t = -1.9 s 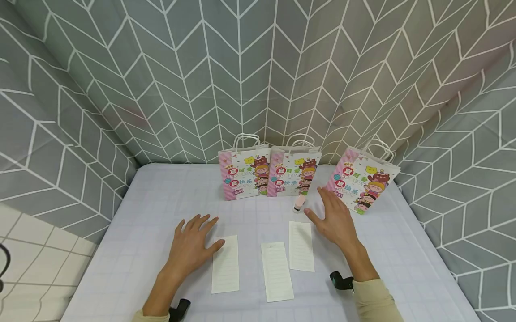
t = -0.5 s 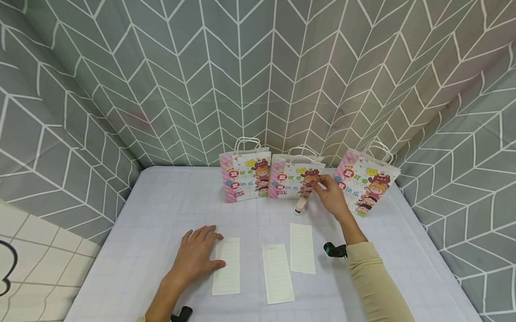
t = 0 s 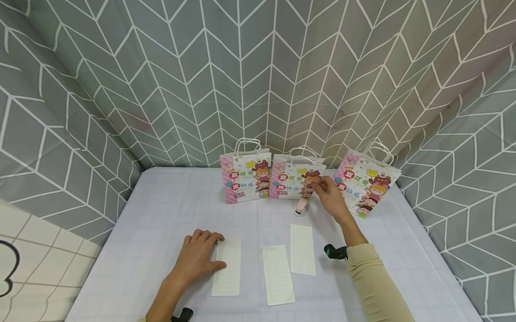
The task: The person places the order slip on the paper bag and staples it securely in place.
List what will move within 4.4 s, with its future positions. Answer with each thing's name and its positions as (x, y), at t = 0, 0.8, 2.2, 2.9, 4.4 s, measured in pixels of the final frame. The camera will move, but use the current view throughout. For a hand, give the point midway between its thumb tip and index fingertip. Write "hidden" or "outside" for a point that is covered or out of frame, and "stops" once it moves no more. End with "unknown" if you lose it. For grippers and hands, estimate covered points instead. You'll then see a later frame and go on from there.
pink and white cartoon paper bag: (295, 178) (297, 181) (295, 189) (296, 196) (292, 206)
small pink stapler: (302, 206) (302, 206) (303, 217) (305, 221) (305, 229)
left hand: (221, 256) (224, 255) (225, 249) stops
right hand: (314, 183) (316, 184) (317, 184) (318, 189) (312, 200)

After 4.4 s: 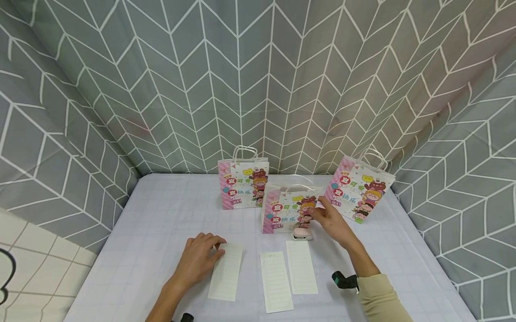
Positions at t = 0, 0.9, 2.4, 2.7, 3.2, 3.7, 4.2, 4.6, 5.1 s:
white paper order slip: (227, 272) (241, 248) (278, 217) (279, 214) (279, 211) (279, 210) stops
left hand: (222, 252) (234, 235) (267, 206) (268, 204) (268, 201) (268, 197) (268, 191) stops
right hand: (309, 205) (303, 208) (299, 208) (299, 209) (297, 210) (296, 209) (296, 209) (297, 209) (297, 190)

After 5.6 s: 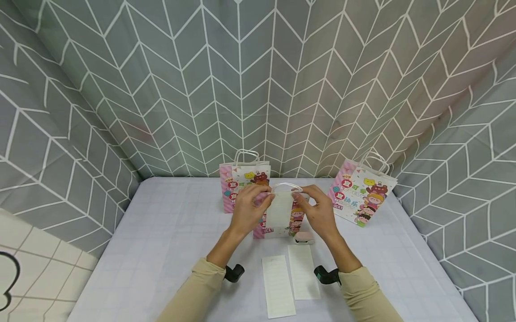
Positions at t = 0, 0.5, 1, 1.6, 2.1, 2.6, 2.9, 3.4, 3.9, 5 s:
right hand: (293, 195) (293, 195) (293, 195) (293, 195) (304, 196) (307, 227) (305, 235) (306, 239) (307, 241) (308, 244)

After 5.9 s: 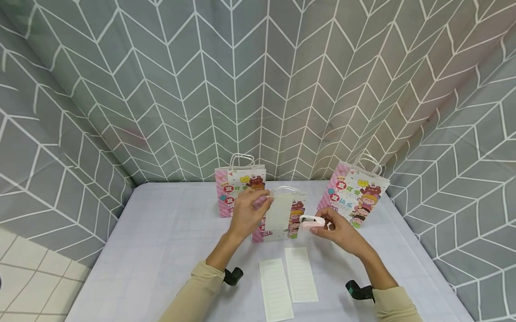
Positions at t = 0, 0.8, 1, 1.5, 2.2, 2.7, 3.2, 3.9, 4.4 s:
small pink stapler: (312, 223) (321, 195) (320, 188) (305, 179) (288, 190) (285, 191) (285, 193) stops
right hand: (314, 227) (322, 195) (322, 188) (305, 176) (286, 187) (283, 189) (281, 193) (280, 196) (279, 197)

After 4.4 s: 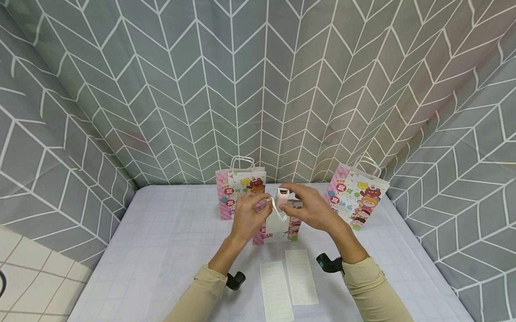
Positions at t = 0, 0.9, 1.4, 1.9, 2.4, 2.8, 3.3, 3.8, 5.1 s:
left hand: (270, 202) (279, 205) stops

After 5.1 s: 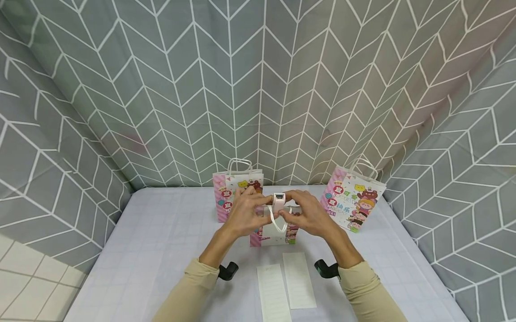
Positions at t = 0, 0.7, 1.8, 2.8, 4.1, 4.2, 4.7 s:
pink and white cartoon paper bag: (274, 225) (275, 226) (276, 225) (260, 229) (212, 226) (207, 226) (193, 223)
white paper order slip: (275, 222) (274, 222) (276, 221) (260, 224) (211, 220) (206, 220) (191, 218)
small pink stapler: (279, 203) (279, 204) (298, 188) (307, 208) (317, 239) (318, 239) (323, 238)
left hand: (275, 207) (276, 210) (265, 205) (248, 208) (193, 203) (186, 204) (168, 207)
right hand: (279, 208) (278, 210) (298, 194) (304, 208) (316, 238) (317, 238) (323, 237)

